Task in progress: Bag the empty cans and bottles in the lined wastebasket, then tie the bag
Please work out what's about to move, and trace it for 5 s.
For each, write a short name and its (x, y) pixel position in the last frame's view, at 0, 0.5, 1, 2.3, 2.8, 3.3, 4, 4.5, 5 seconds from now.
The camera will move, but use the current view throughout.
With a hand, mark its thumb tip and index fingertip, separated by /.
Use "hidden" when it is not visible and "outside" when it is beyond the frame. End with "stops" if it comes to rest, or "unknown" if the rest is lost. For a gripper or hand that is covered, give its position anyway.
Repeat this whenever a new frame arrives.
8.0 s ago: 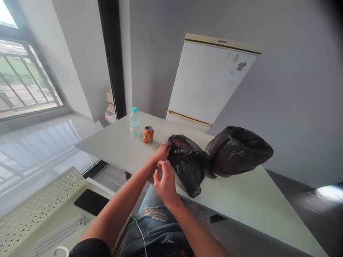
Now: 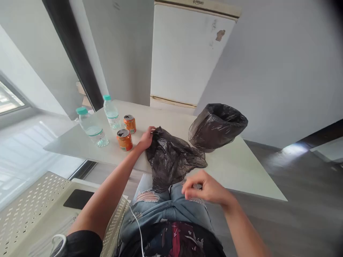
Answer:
loose black plastic bag: (170, 158) (153, 162) (155, 169) (192, 168) (181, 156) (179, 153) (162, 148) (186, 159) (188, 157)
left hand: (151, 136)/(156, 129) (149, 137)/(152, 129) (158, 140)/(159, 134) (168, 134)/(169, 132) (175, 154)/(175, 145) (160, 137)/(164, 130) (191, 166)/(190, 152) (170, 151)/(168, 139) (169, 152)/(167, 141)
right hand: (185, 183)/(182, 185) (180, 191)/(174, 191) unknown

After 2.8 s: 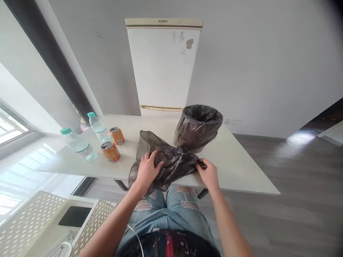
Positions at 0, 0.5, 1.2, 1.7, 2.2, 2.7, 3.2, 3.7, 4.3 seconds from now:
loose black plastic bag: (165, 163) (162, 160) (146, 157) (171, 164) (173, 162) (173, 161) (156, 159) (156, 158) (160, 170)
left hand: (157, 161)/(158, 152) (141, 146)/(146, 139) (176, 171)/(176, 157) (156, 159)/(155, 147) (155, 160)/(154, 149) (155, 164)/(154, 152) (148, 156)/(152, 149) (147, 161)/(154, 155) (137, 180)/(151, 169)
right hand: (197, 166)/(196, 165) (197, 166)/(193, 164) (190, 173)/(190, 178) (214, 180)/(216, 185) (213, 172)/(220, 181) (206, 163)/(203, 157) (158, 161)/(161, 150) (161, 171)/(160, 157) (189, 187)/(173, 177)

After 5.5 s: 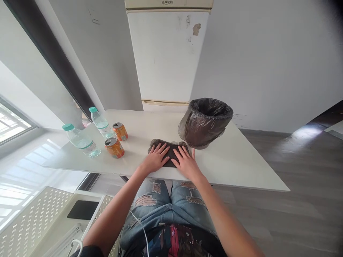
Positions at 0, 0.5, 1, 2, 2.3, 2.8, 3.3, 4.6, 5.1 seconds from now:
loose black plastic bag: (169, 153) (169, 152) (168, 152) (168, 154) (168, 153) (168, 153) (168, 148) (164, 156) (162, 154)
left hand: (168, 157)/(170, 147) (167, 152)/(166, 141) (162, 152)/(158, 141) (153, 151)/(154, 149) (154, 153)/(154, 147) (154, 150)/(153, 151) (150, 142)/(150, 142) (158, 150)/(162, 143) (151, 155)/(149, 152)
right hand: (173, 159)/(174, 149) (172, 155)/(171, 146) (172, 159)/(178, 145) (191, 155)/(190, 152) (185, 155)/(185, 150) (185, 155)/(184, 155) (187, 147)/(187, 145) (174, 175)/(168, 163) (181, 152)/(181, 149)

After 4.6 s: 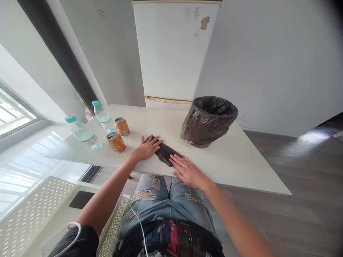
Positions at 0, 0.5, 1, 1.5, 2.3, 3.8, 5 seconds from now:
loose black plastic bag: (165, 153) (163, 150) (163, 150) (165, 149) (182, 156) (248, 156) (246, 158)
left hand: (159, 147)/(163, 140) (152, 151)/(150, 149) (156, 149)/(154, 145) (159, 147)/(160, 142) (178, 151)/(174, 146) (159, 153)/(159, 155) (159, 154)/(160, 156)
right hand: (174, 172)/(169, 160) (182, 149)/(182, 147) (170, 144)/(169, 146) (171, 149)/(169, 144) (186, 151)/(185, 149) (244, 160)/(241, 148) (248, 159)/(246, 149)

